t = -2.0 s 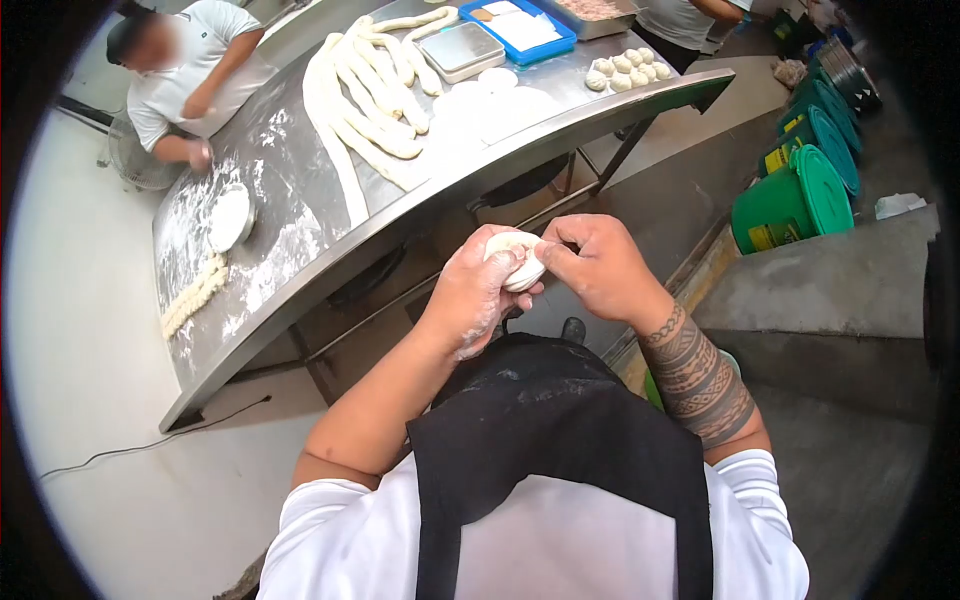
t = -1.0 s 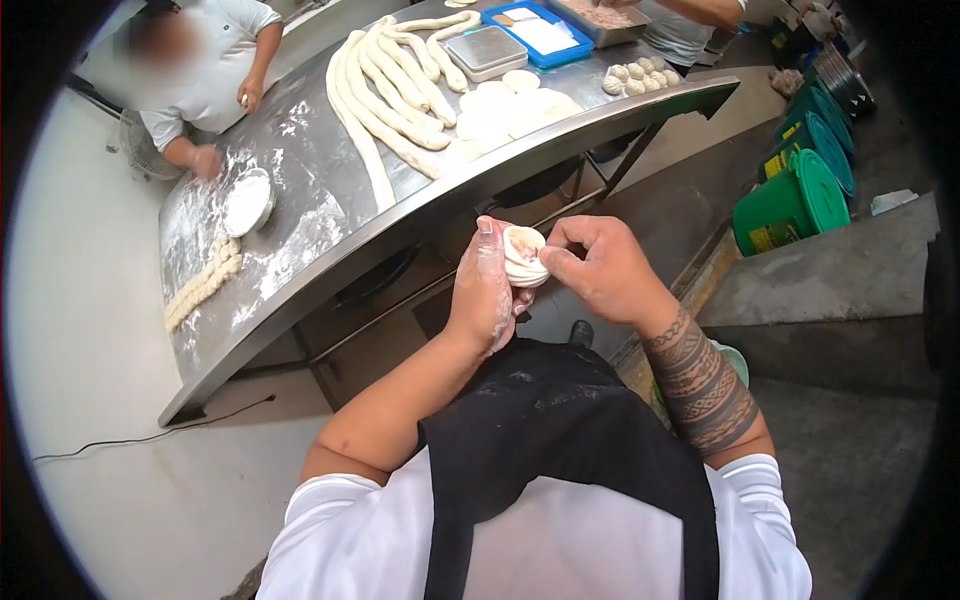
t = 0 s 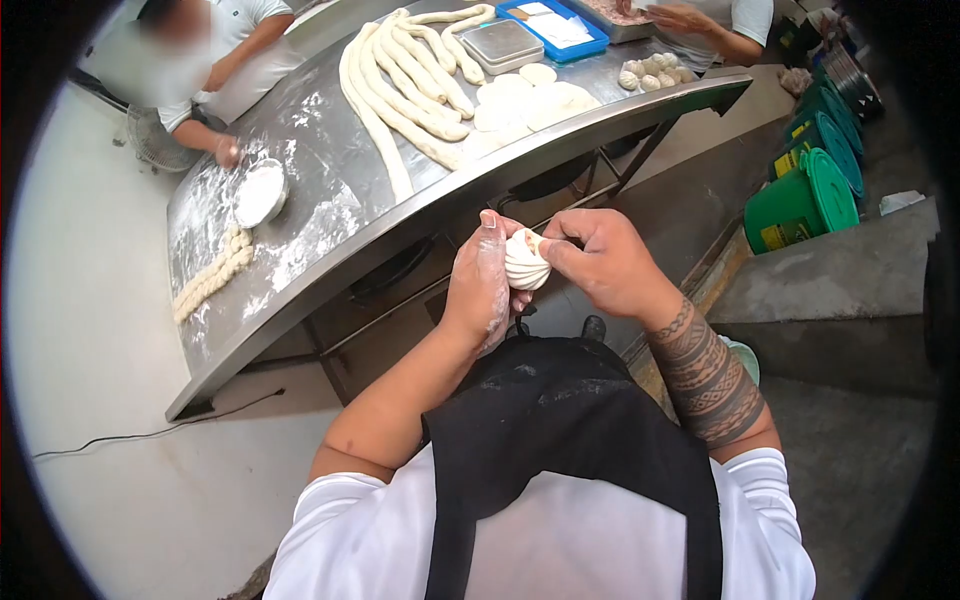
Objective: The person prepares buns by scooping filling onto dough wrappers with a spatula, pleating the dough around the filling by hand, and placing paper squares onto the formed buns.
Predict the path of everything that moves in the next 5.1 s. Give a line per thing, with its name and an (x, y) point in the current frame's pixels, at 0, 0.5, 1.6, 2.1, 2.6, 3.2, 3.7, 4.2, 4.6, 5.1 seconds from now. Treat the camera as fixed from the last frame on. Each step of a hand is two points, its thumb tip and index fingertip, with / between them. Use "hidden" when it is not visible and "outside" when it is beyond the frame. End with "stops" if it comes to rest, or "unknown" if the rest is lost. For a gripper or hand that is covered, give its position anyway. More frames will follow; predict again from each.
pleated white bun: (525, 259) (530, 259) (544, 271) (543, 287) (539, 275) (529, 277) (532, 270) (529, 257) (558, 118) (646, 77)
left hand: (485, 212)/(526, 240) (492, 207)/(528, 236) (530, 194)/(557, 249) (539, 201)/(567, 269) (496, 207)/(545, 249) (489, 196)/(549, 260) (493, 203)/(549, 246) (493, 190)/(543, 231) (533, 76)/(570, 103) (451, 244)/(472, 253)
right hand: (543, 247)/(552, 257) (548, 242)/(558, 248) (584, 256)/(589, 246) (582, 299)/(579, 277) (570, 272)/(569, 243) (559, 301)/(554, 273) (558, 277)/(561, 258) (556, 258)/(557, 229) (590, 261)/(593, 214) (559, 288)/(560, 282)

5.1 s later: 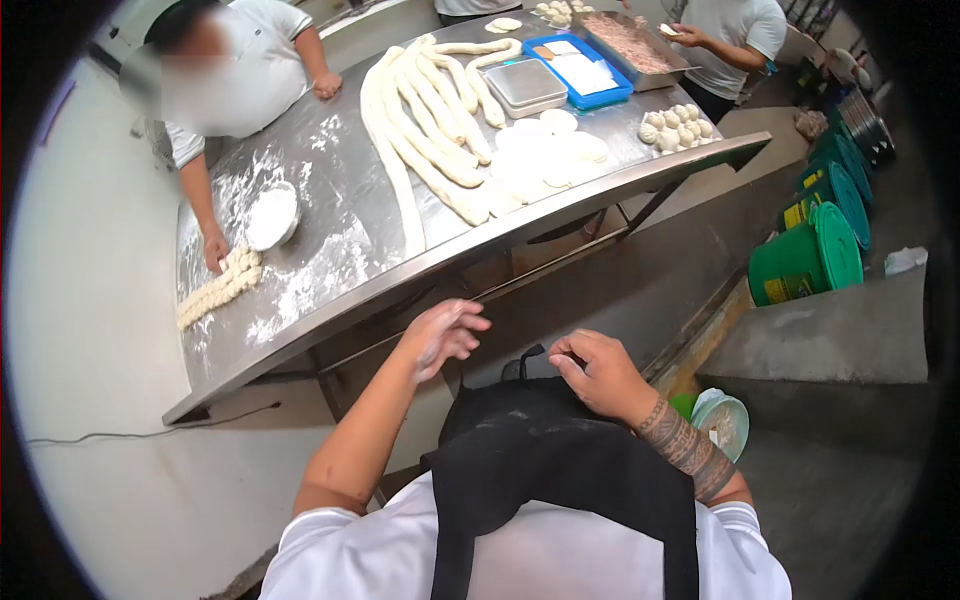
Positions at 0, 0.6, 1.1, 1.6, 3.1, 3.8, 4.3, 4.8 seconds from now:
round dough wrapper / bun: hidden hidden (507, 168) (503, 178) (611, 355) (629, 355) (626, 232) (641, 145)
left hand: (458, 303)/(477, 310) (475, 212)/(469, 204) (507, 163)/(500, 150) (498, 165)/(499, 152) (614, 360)/(624, 336) (638, 353)/(637, 328) (631, 216)/(632, 211) (627, 120)/(626, 130)
right hand: (557, 363)/(559, 356) (536, 349)/(537, 342) (645, 344)/(646, 339) (594, 343)/(591, 334) (635, 363)/(634, 362) (693, 346)/(685, 336) (696, 178)/(691, 175) (668, 67)/(667, 68)

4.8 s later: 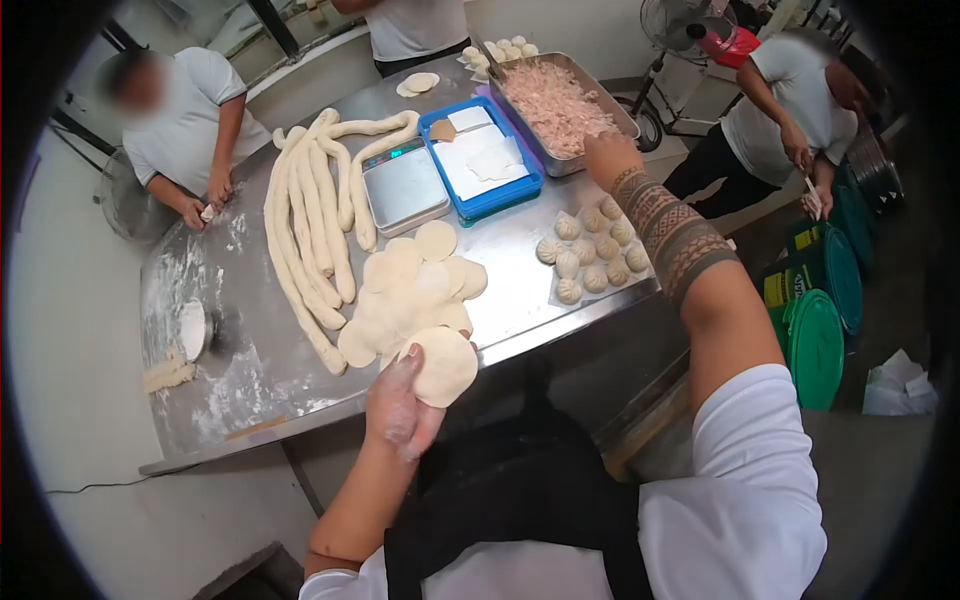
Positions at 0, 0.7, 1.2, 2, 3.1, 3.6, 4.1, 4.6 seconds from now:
round dough wrapper / bun: (441, 366) (488, 302) (508, 208) (506, 201) (526, 164) (515, 164) (395, 295) (301, 500)
metal filling spatula: hidden (586, 148) (605, 153) (587, 141) (597, 147) (605, 148) (619, 149) (619, 149)
left hand: (415, 344)/(441, 327) (469, 279)/(478, 269) (487, 188)/(502, 189) (481, 179)/(492, 180) (509, 147)/(521, 143) (487, 145)/(511, 142) (380, 301)/(394, 270) (295, 510)/(301, 480)
right hand: (593, 150)/(593, 150) (611, 153)/(601, 149) (646, 172)/(626, 158) (624, 142)/(609, 140) (664, 192)/(631, 158) (620, 148)/(613, 147) (481, 274)/(489, 276) (322, 508)/(330, 499)

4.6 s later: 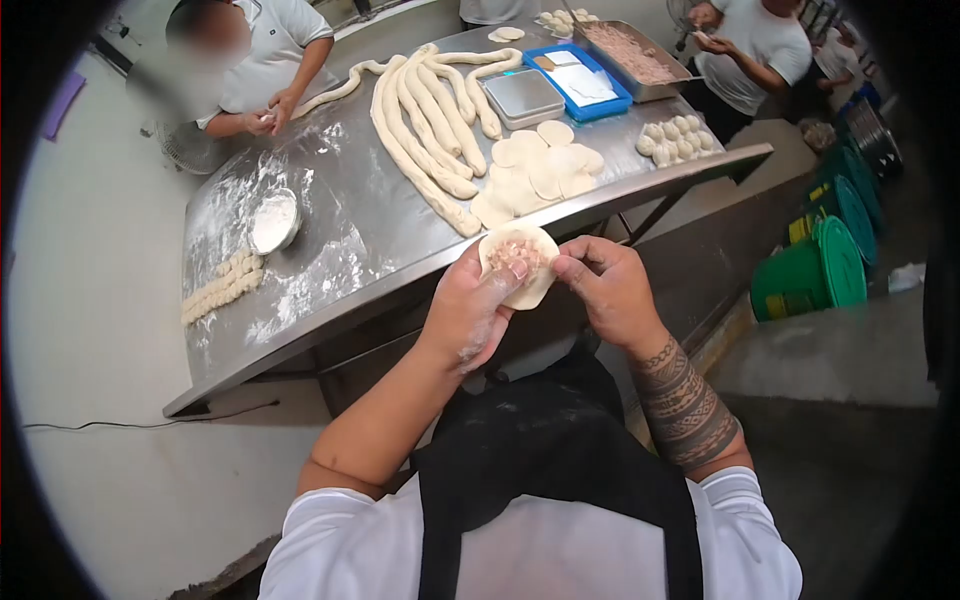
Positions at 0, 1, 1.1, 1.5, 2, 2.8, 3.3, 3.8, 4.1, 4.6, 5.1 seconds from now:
round dough wrapper / bun: (519, 265) (521, 496) (498, 502) (398, 481) (372, 496) (378, 496) (384, 481) (392, 488) (392, 485) (400, 497) (414, 510)
left hand: (524, 264)/(527, 233) (532, 494)/(531, 462) (508, 501)/(508, 469) (389, 473)/(409, 459) (375, 498)/(389, 481) (384, 487)/(393, 474) (380, 471)/(397, 461) (393, 478)/(408, 476) (354, 447)/(396, 461) (363, 469)/(403, 475) (384, 477)/(419, 486)
right hand: (556, 262)/(554, 264) (553, 501)/(559, 488) (528, 511)/(536, 498) (417, 490)/(433, 488) (392, 506)/(408, 504) (385, 509)/(406, 503) (396, 491)/(412, 490) (409, 496)/(421, 495) (402, 500)/(413, 497) (415, 507)/(427, 505) (426, 517)/(437, 515)

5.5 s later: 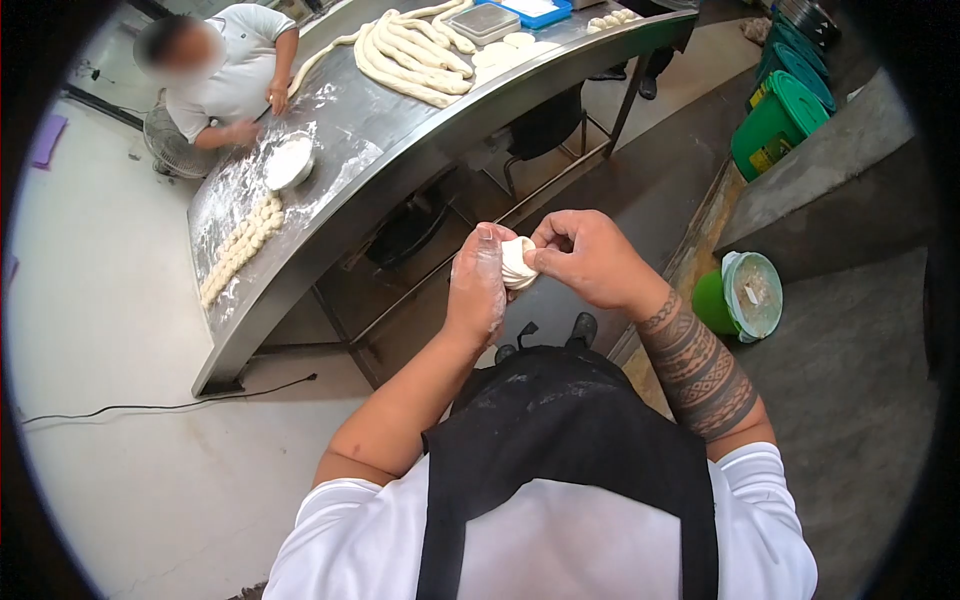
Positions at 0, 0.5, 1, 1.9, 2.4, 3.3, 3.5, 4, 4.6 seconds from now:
round dough wrapper / bun: (518, 262) (539, 252) (550, 237) (553, 214) (565, 221) (554, 201) (548, 204) (564, 193) (592, 191)
left hand: (480, 225)/(513, 240) (503, 204)/(534, 232) (520, 193)/(543, 218) (518, 157)/(561, 203) (531, 162)/(573, 213) (499, 160)/(564, 180) (491, 145)/(562, 191) (513, 145)/(569, 183) (538, 141)/(590, 184)
right hand: (536, 249)/(545, 258) (558, 239)/(562, 246) (568, 227)/(572, 229) (579, 195)/(576, 184) (599, 221)/(588, 198) (573, 187)/(565, 161) (598, 182)/(594, 151) (588, 199)/(592, 179) (619, 194)/(617, 171)

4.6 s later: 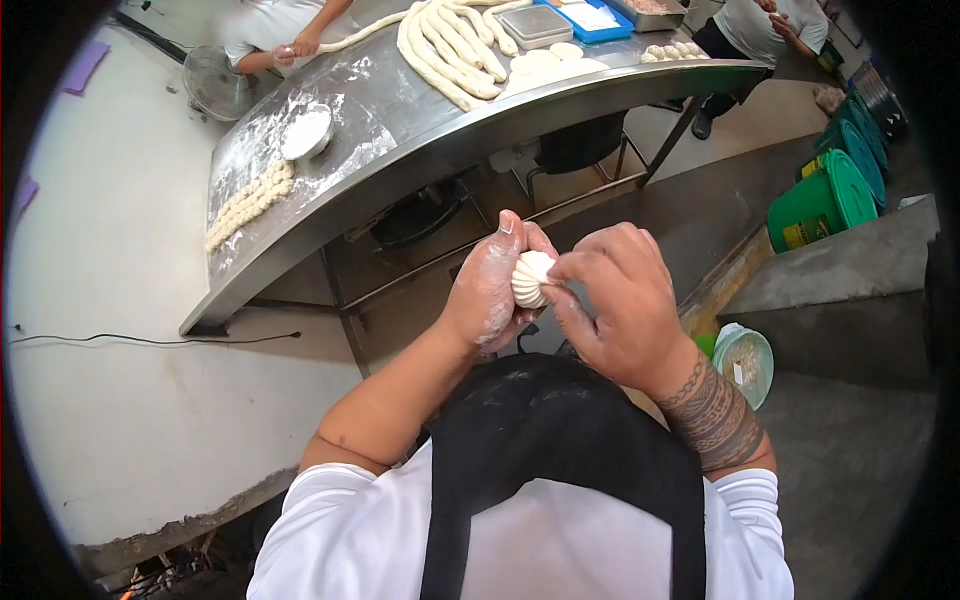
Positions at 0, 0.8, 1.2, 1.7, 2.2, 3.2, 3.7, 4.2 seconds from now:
round dough wrapper / bun: (533, 279) (602, 274) (625, 265) (639, 257) (676, 238) (646, 74) (680, 77) (671, 30)
white paper square: hidden hidden hidden hidden hidden hidden (597, 28) outside
left hand: (493, 207)/(545, 262) (565, 208)/(608, 261) (575, 208)/(625, 219) (651, 292)/(609, 182) (589, 211)/(584, 182) (570, 25)/(568, 28) (602, 18)/(596, 14) outside
right hand: (559, 292)/(560, 270) (628, 289)/(639, 273) (624, 297)/(629, 230) (648, 240)/(624, 241) (693, 243)/(668, 218) (653, 69)/(646, 74) (687, 67)/(685, 84) (678, 26)/(675, 33)

